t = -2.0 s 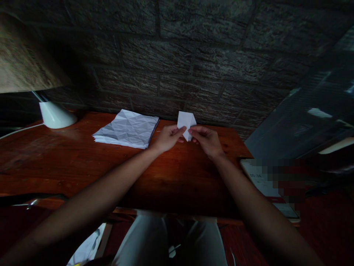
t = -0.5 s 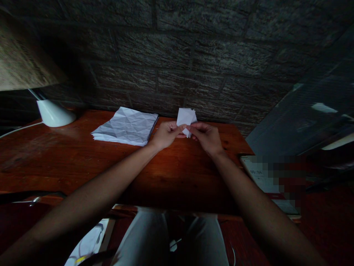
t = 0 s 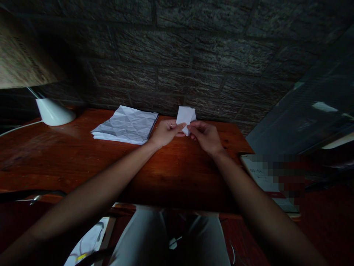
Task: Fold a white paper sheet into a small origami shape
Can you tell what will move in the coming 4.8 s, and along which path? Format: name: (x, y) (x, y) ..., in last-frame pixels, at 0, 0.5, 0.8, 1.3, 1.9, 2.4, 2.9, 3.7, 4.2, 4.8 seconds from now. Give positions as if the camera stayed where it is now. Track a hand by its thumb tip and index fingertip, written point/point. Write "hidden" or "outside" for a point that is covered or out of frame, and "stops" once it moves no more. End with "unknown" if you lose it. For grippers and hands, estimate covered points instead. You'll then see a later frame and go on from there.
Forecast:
small folded white paper: (186, 119) (183, 115) (183, 114) (183, 116) (184, 116) (185, 114) (184, 114) (183, 116) (191, 126) (191, 128)
left hand: (188, 125)/(187, 128) (186, 119)/(184, 122) (185, 118)/(183, 122) (187, 122)/(184, 123) (188, 123)/(184, 124) (187, 123)/(183, 122) (189, 123)/(184, 122) (188, 125)/(186, 127) (194, 138)/(191, 137) (188, 125)/(188, 125)
right hand: (186, 125)/(187, 127) (187, 122)/(196, 118) (184, 124)/(188, 121) (183, 125)/(186, 122) (182, 129)/(187, 122) (186, 123)/(188, 123) (185, 124)/(188, 124) (180, 131)/(186, 125) (190, 123)/(191, 122) (192, 125)/(194, 120)

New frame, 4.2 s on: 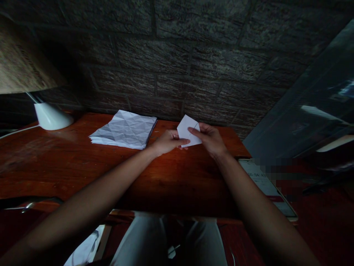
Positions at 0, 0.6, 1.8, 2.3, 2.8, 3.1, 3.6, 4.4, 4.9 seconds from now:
small folded white paper: (189, 131) (189, 133) (190, 138) (186, 132) (187, 137) (187, 138) (184, 133) (186, 130) (185, 129)
left hand: (192, 142)/(189, 142) (186, 129)/(186, 129) (189, 131)/(187, 131) (185, 126)/(184, 127) (188, 134)/(186, 133) (189, 134)/(187, 132) (186, 130)/(185, 127) (187, 133)/(183, 126) (181, 126)/(181, 124)
right hand: (189, 128)/(189, 127) (190, 130)/(192, 125) (193, 122)/(194, 132) (195, 120)/(194, 130) (192, 124)/(191, 128) (191, 125)/(189, 128) (191, 127)/(192, 125) (190, 128)/(190, 128) (187, 134)/(187, 128)

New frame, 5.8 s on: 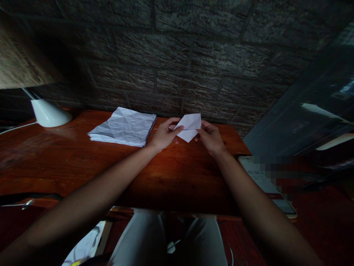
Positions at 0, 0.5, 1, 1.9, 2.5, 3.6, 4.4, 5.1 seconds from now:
small folded white paper: (189, 127) (189, 128) (190, 131) (189, 132) (187, 132) (182, 125) (178, 130) (181, 132)
left hand: (185, 127)/(184, 122) (186, 125)/(186, 126) (186, 127)/(187, 129) (185, 125)/(184, 129) (182, 125)/(183, 125) (179, 119)/(180, 116) (180, 120)/(179, 120) (182, 124)/(181, 115)
right hand: (190, 123)/(188, 124) (190, 126)/(189, 124) (191, 125)/(189, 125) (190, 124)/(187, 123) (191, 126)/(196, 107) (187, 134)/(185, 119) (181, 135)/(181, 124) (185, 132)/(183, 125)

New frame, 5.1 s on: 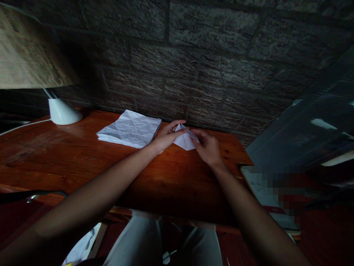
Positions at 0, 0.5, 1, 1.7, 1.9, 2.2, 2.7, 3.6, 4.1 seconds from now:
small folded white paper: (185, 137) (193, 139) (194, 140) (190, 137) (192, 136) (191, 137) (193, 137) (190, 138) (191, 138)
left hand: (187, 130)/(186, 121) (192, 144)/(190, 136) (192, 144)/(191, 133) (186, 129)/(187, 125) (192, 139)/(191, 125) (192, 139)/(188, 121) (191, 138)/(193, 123) (188, 129)/(189, 127) (188, 129)/(189, 128)
right hand: (189, 138)/(188, 131) (195, 139)/(196, 126) (199, 138)/(194, 129) (193, 135)/(195, 130) (194, 133)/(196, 132) (194, 133)/(198, 134) (196, 131)/(199, 130) (196, 135)/(192, 132) (194, 133)/(193, 129)

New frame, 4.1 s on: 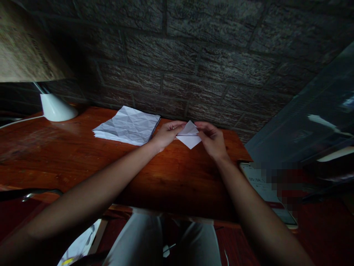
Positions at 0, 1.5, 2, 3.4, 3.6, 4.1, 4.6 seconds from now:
small folded white paper: (190, 134) (190, 142) (189, 145) (188, 134) (187, 135) (187, 133) (186, 132)
left hand: (187, 125)/(189, 124) (192, 132)/(193, 134) (190, 136)/(190, 132) (188, 129)/(187, 124) (188, 131)/(189, 124) (188, 128)/(185, 128) (188, 122)/(184, 127)
right hand: (193, 129)/(192, 125) (190, 131)/(190, 131) (189, 133)/(190, 132) (190, 128)/(186, 129) (190, 127)/(186, 130) (184, 136)/(186, 128) (179, 141)/(181, 137)

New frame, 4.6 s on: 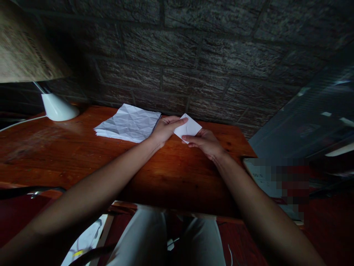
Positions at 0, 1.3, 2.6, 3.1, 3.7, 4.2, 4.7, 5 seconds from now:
small folded white paper: (187, 128) (190, 127) (186, 130) (186, 132) (187, 129) (191, 134) (190, 132) (187, 130)
left hand: (189, 118)/(185, 123) (192, 126)/(189, 127) (190, 123)/(188, 125) (189, 122)/(186, 124) (187, 116)/(183, 125) (190, 129)/(188, 132) (188, 126)/(185, 118) (188, 123)/(186, 122)
right hand: (180, 137)/(182, 133) (184, 136)/(186, 130) (181, 139)/(184, 133) (182, 140)/(184, 136) (184, 138)/(186, 132) (191, 126)/(192, 127) stops

